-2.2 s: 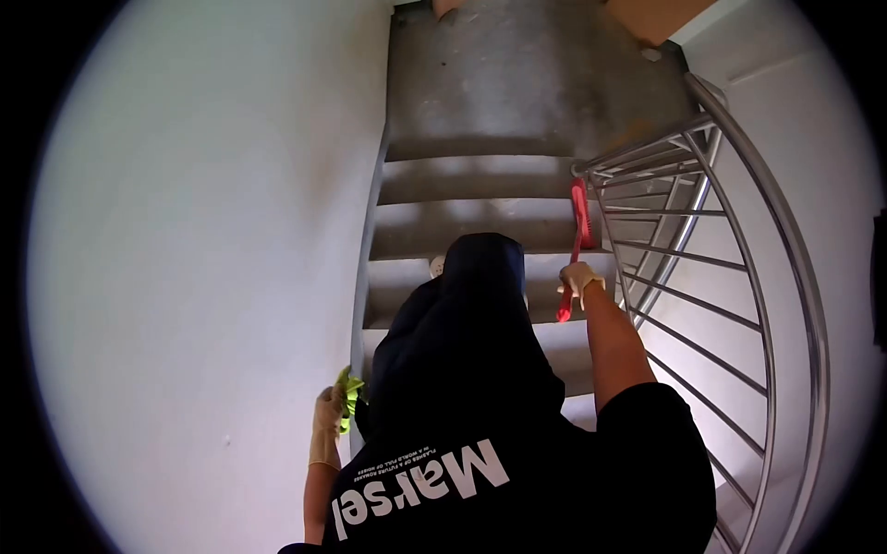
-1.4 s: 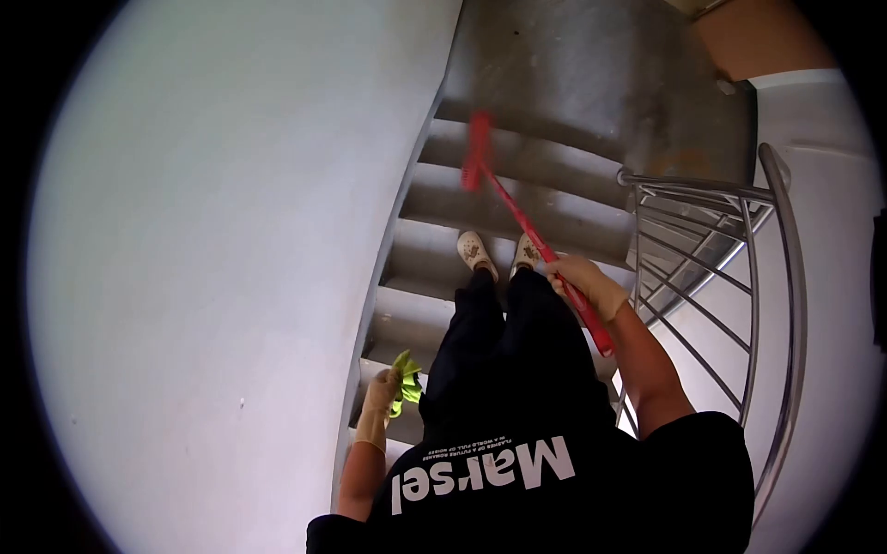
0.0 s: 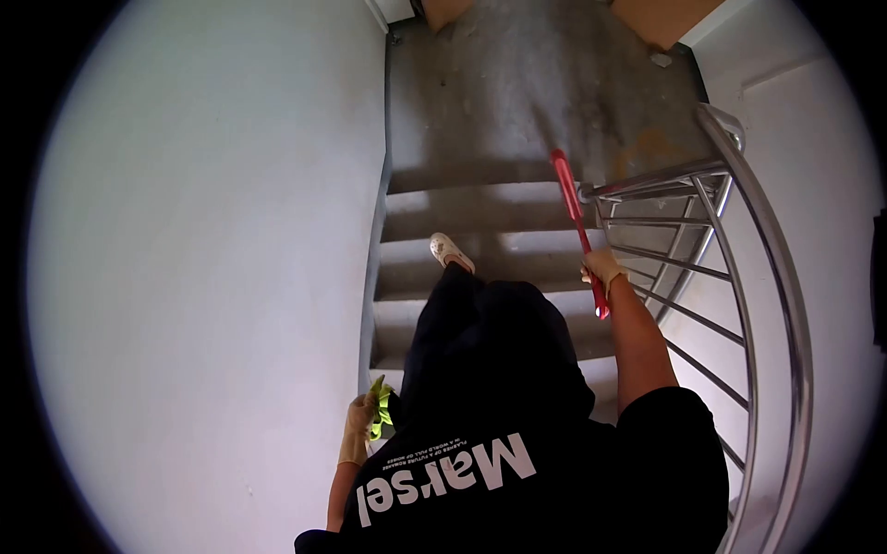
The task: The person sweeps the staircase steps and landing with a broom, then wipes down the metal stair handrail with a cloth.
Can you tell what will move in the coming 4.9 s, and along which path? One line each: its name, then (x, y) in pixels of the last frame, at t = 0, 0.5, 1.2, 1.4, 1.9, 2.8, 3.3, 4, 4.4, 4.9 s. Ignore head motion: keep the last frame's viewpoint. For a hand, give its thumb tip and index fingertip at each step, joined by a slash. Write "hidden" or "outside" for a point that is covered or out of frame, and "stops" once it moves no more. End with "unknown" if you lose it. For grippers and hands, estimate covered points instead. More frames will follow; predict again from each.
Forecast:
red broom: (581, 229) (470, 203) (414, 199) (424, 195) (538, 168) (432, 135) (488, 131) (581, 120) (605, 84) (453, 50)
green cleaning cloth: (380, 410) (356, 348) (379, 351) (377, 359) (389, 316) (393, 242) (392, 249) (422, 194) (432, 175) (420, 154)
left hand: (374, 392)/(381, 399) (348, 335)/(356, 343) (366, 339)/(375, 346) (366, 348)/(376, 355) (381, 304)/(388, 313) (383, 234)/(390, 242) (382, 240)/(389, 248) (411, 178)/(416, 188) (422, 160)/(426, 171) (411, 140)/(407, 152)
right hand: (583, 261)/(579, 265) (462, 224)/(462, 228) (433, 210)/(439, 213) (441, 201)/(447, 206) (559, 189)/(561, 189) (455, 144)/(462, 152) (536, 128)/(546, 133) (621, 137)/(632, 147) (648, 113)/(654, 118) (498, 56)/(508, 63)

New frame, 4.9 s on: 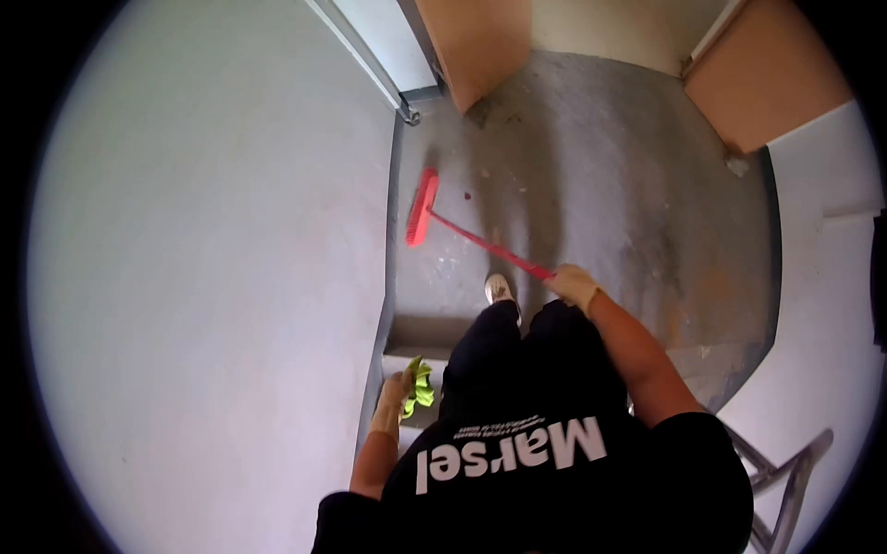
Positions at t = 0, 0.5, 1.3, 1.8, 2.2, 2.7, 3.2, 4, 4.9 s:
red broom: (485, 245) (609, 227) (752, 220) (721, 135) (743, 176) (750, 89) (728, 55) (780, 143) (812, 216)
green cleaning cloth: (417, 388) (411, 390) (597, 324) (640, 188) (602, 107) (598, 23) outside (712, 29) (745, 51)
left hand: (409, 371)/(405, 375) (402, 370)/(404, 379) (588, 286)/(584, 314) (641, 157)/(632, 182) (611, 92)/(595, 105) (603, 16)/(605, 28) outside (719, 30)/(711, 33) (751, 52)/(743, 47)
right hand: (547, 274)/(559, 284) (675, 290)/(677, 304) (796, 298)/(792, 306) (748, 206)/(740, 220) (776, 256)/(771, 275) (778, 141)/(776, 157) (741, 81)/(740, 89) (786, 146)/(783, 139) (800, 213)/(794, 216)

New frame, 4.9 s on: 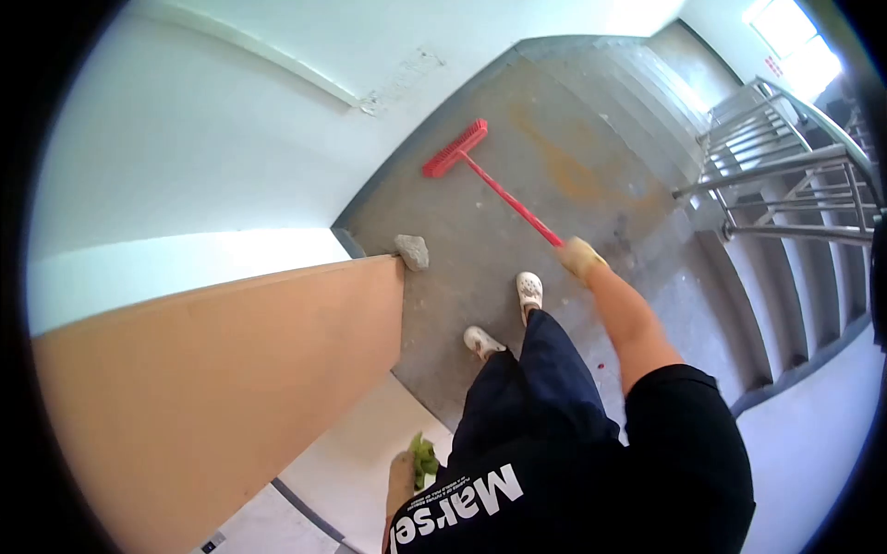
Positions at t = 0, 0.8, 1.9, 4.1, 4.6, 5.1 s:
red broom: (504, 195) (591, 166) (588, 411) (623, 515) (599, 513) (599, 508)
green cleaning cloth: (423, 458) (415, 378) (406, 334) hidden hidden (631, 400)
left hand: (410, 452)/(416, 459) (411, 364)/(413, 376) (422, 325)/(417, 328) unknown
right hand: (560, 252)/(564, 254) (640, 238)/(636, 247) (530, 487)/(519, 485) outside outside (633, 453)/(631, 447)

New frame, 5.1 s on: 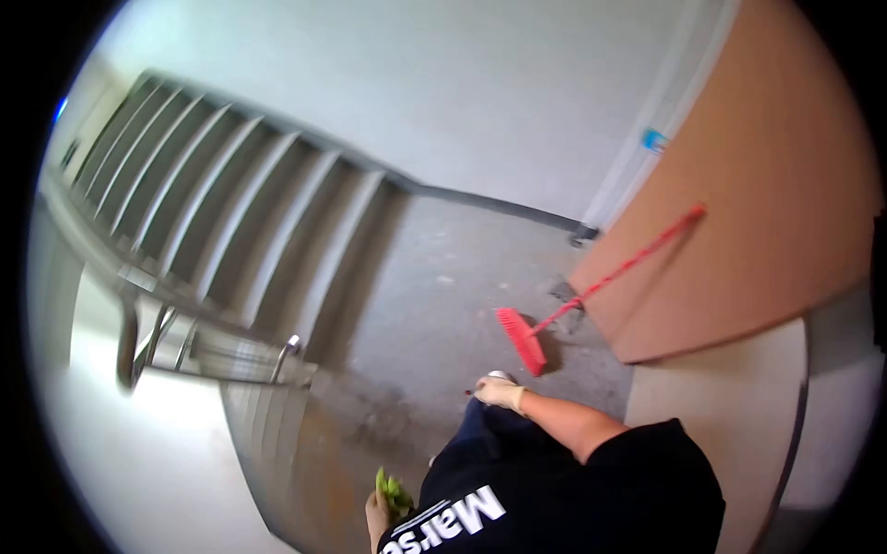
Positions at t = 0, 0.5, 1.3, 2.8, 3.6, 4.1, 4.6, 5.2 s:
green cleaning cloth: (394, 494) (304, 508) (132, 386) (136, 309) (88, 260) (142, 311) (142, 287) (138, 280)
left hand: (379, 488)/(389, 491) (283, 525)/(290, 508) (136, 422)/(125, 409) (135, 382)/(133, 380) (127, 383)/(130, 376) (141, 325)/(122, 327) (141, 294)/(116, 303) (141, 273)/(127, 273)
right hand: (477, 391)/(479, 387) (313, 490)/(312, 484) (127, 336)/(130, 335) (124, 307)/(126, 276) (75, 258)/(83, 249) (144, 302)/(149, 307) (216, 264)/(221, 273) (272, 199)/(273, 205)

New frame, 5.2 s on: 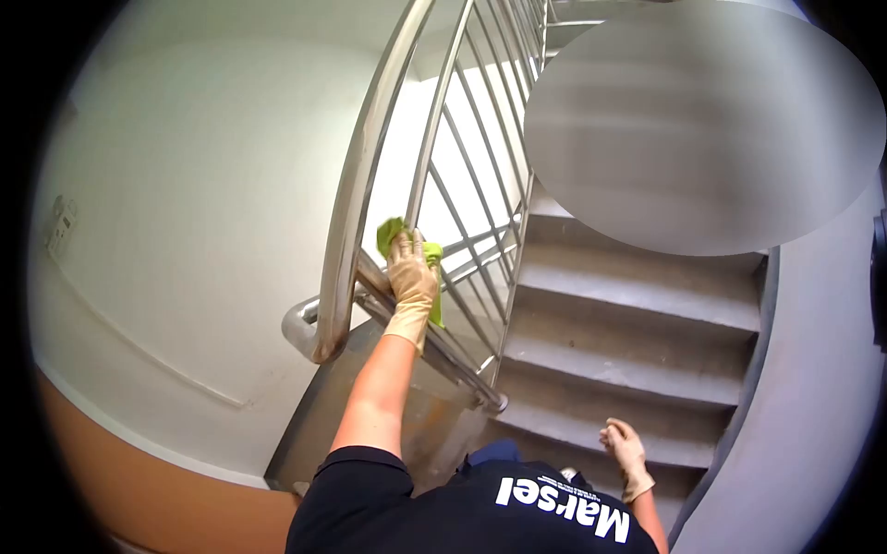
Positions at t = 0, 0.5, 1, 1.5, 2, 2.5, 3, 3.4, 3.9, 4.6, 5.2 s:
green cleaning cloth: (412, 256) (451, 194) (468, 80) (468, 90) (465, 87) (479, 41) (420, 118) (392, 56) (361, 115) (318, 339) (358, 200)
left hand: (426, 253)/(412, 228) (437, 160)/(406, 143) (462, 50)/(447, 54) (460, 66)/(444, 66) (456, 69)/(440, 54) (473, 32)/(450, 27) (411, 121)/(401, 118) (400, 51)/(386, 41) (366, 105)/(356, 110) (311, 335)/(278, 342) (344, 216)/(335, 210)
right hand: (611, 428)/(609, 421) (640, 453)/(638, 453) (594, 344)/(597, 342) (653, 323)/(659, 324) (684, 299)/(688, 305) (666, 191)/(666, 197) (655, 184)/(651, 191) (631, 152)/(628, 159) (596, 152)/(589, 159) (397, 40)/(388, 46) (405, 53)/(390, 46)

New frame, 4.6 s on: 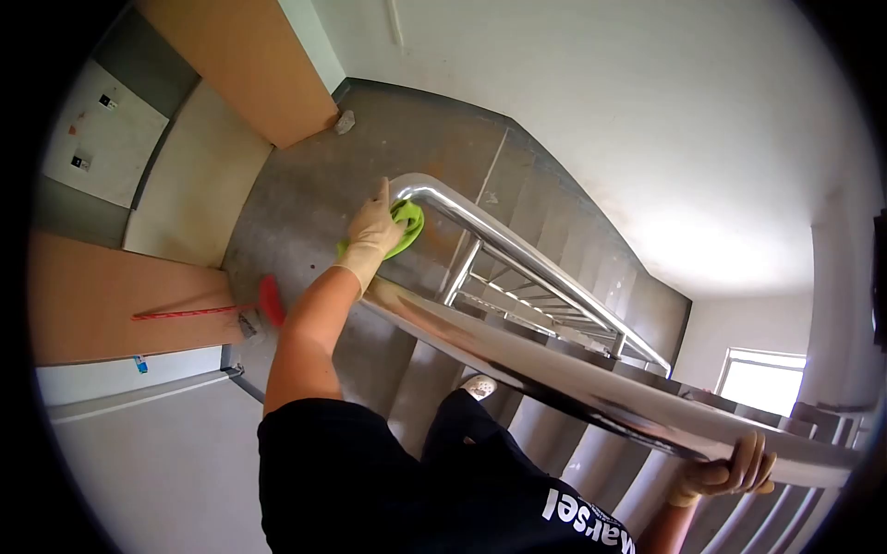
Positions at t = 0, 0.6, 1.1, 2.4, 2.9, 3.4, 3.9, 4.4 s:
green cleaning cloth: (399, 230) (592, 253) (817, 494) hidden hidden hidden hidden hidden
left hand: (403, 219)/(387, 177) (555, 247)/(574, 223) unknown
right hand: (726, 472)/(749, 434) (712, 460)/(739, 445) (614, 539)/(622, 533) outside/(682, 550) outside outside outside outside

